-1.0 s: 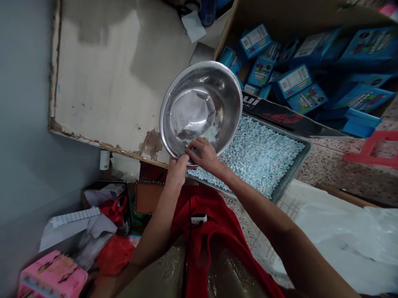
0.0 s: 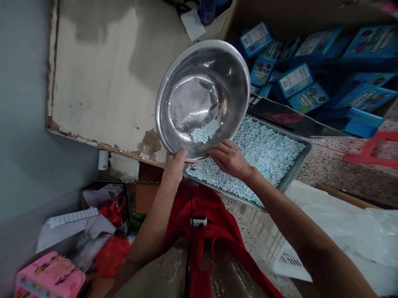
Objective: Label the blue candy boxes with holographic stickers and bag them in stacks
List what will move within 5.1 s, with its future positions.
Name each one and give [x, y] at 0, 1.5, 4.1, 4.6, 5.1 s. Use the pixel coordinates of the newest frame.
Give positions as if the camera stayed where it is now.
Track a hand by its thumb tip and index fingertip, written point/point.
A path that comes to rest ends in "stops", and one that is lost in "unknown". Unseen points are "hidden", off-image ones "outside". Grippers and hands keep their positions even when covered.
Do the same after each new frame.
stainless steel bowl: [203, 100] [160, 118] stops
small clear plastic bag: hidden [171, 136] [163, 132] [165, 127] [155, 126]
left hand: [189, 150]/[183, 142] [164, 140]/[166, 132] unknown
right hand: [210, 157]/[207, 157] [171, 132]/[172, 130] [162, 134]/[162, 132] [164, 116]/[160, 120] [158, 118]/[156, 121]

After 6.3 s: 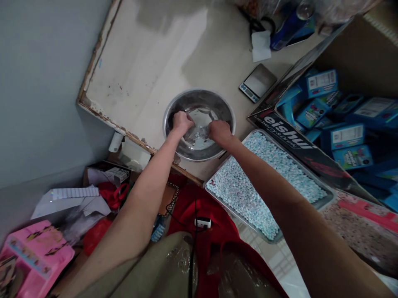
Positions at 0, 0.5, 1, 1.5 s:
small clear plastic bag: [200, 129] [209, 132] [200, 130] [251, 149]
left hand: [190, 123]/[192, 120] [206, 141]/[205, 136] [197, 134]/[197, 130] [235, 162]/[234, 153]
right hand: [211, 134]/[209, 132] [221, 132]/[218, 129] [203, 128]/[200, 127] [256, 141]/[253, 140]

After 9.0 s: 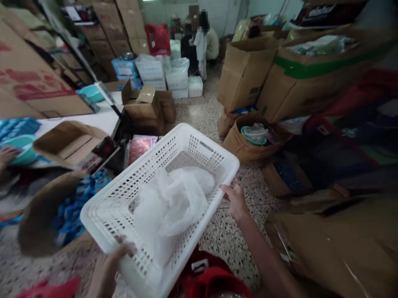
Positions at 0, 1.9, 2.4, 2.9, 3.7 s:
white plastic basket with plastic bags: [165, 203] [202, 47] [210, 36] [210, 25] [219, 12]
left hand: [120, 263]/[118, 261] [194, 47]/[193, 49] [202, 34]/[201, 36] [203, 22]/[203, 26] [213, 17]/[212, 19]

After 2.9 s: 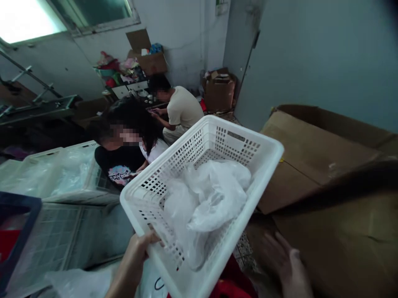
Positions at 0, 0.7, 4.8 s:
white plastic basket with plastic bags: [200, 199] [230, 21] [345, 64]
gray door: [305, 62] [305, 62] [357, 118]
left hand: [158, 236]/[162, 229] [198, 112]/[197, 114] [309, 124]/[311, 124]
right hand: [291, 231]/[273, 206] [243, 80]/[257, 67] unknown

